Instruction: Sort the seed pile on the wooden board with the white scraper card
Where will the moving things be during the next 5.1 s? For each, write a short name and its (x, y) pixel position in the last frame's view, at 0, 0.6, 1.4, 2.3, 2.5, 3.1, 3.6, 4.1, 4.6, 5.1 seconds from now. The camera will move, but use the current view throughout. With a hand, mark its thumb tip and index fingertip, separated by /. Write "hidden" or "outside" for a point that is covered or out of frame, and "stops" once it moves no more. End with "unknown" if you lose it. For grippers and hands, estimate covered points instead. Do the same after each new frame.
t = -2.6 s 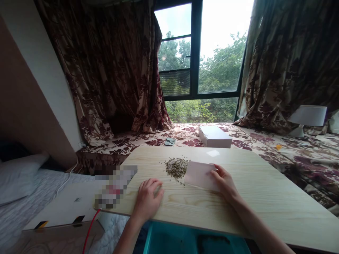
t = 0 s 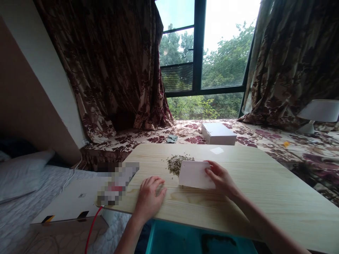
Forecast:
white plastic scraper card: (197, 175) (193, 201) (201, 172) (205, 172) (204, 172) (201, 172) stops
left hand: (164, 187)/(165, 181) (162, 186)/(165, 181) (161, 185)/(159, 168) (163, 187)/(165, 181) stops
right hand: (205, 168)/(203, 163) (197, 182)/(190, 177) (212, 168)/(211, 163) (213, 165)/(213, 161) (213, 166)/(213, 161) (210, 167)/(209, 161) stops

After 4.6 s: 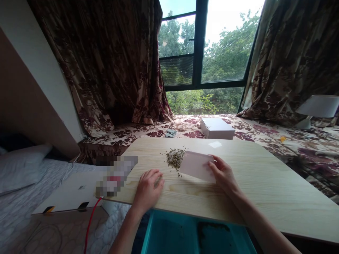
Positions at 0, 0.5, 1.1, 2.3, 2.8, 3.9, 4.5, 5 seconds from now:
white plastic scraper card: (198, 167) (198, 168) (194, 169) (167, 165) (154, 172) (194, 221) (200, 161) (204, 159)
left hand: (162, 179)/(163, 175) (162, 179)/(163, 175) (162, 179)/(164, 175) (138, 168)/(147, 163) (135, 167)/(135, 161) (152, 165)/(154, 161) (161, 177)/(162, 173) (162, 177)/(163, 170)
right hand: (208, 161)/(207, 155) (208, 162)/(206, 156) (204, 162)/(203, 156) (177, 158)/(175, 154) (163, 160)/(161, 156) (197, 195)/(188, 192) (211, 155)/(209, 150) (211, 158)/(213, 150)

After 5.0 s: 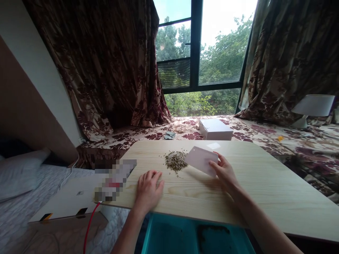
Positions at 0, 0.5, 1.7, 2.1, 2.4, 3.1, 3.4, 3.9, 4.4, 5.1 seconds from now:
left hand: (161, 180)/(162, 173) (161, 178)/(155, 161) (163, 181)/(162, 173) stops
right hand: (209, 160)/(211, 152) (212, 161)/(211, 155) (210, 161)/(209, 155) (209, 160)/(209, 155) (213, 161)/(212, 155) (213, 161)/(211, 156) (209, 160)/(208, 156) (206, 160)/(206, 155) stops

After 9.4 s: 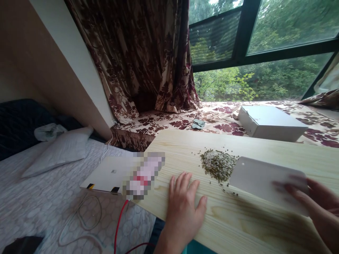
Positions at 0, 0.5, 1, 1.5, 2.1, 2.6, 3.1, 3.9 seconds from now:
white plastic scraper card: (268, 183) (265, 182) (262, 182) (263, 182) (265, 181) (262, 184) (259, 183) (256, 196)
left hand: (201, 196)/(201, 182) (199, 191)/(199, 181) stops
right hand: (287, 186)/(285, 176) (286, 184)/(280, 173) (284, 184)/(276, 173) (287, 184)/(280, 171) (288, 183)/(280, 171) (286, 185)/(277, 173) (279, 184)/(272, 173) (268, 191)/(260, 182)

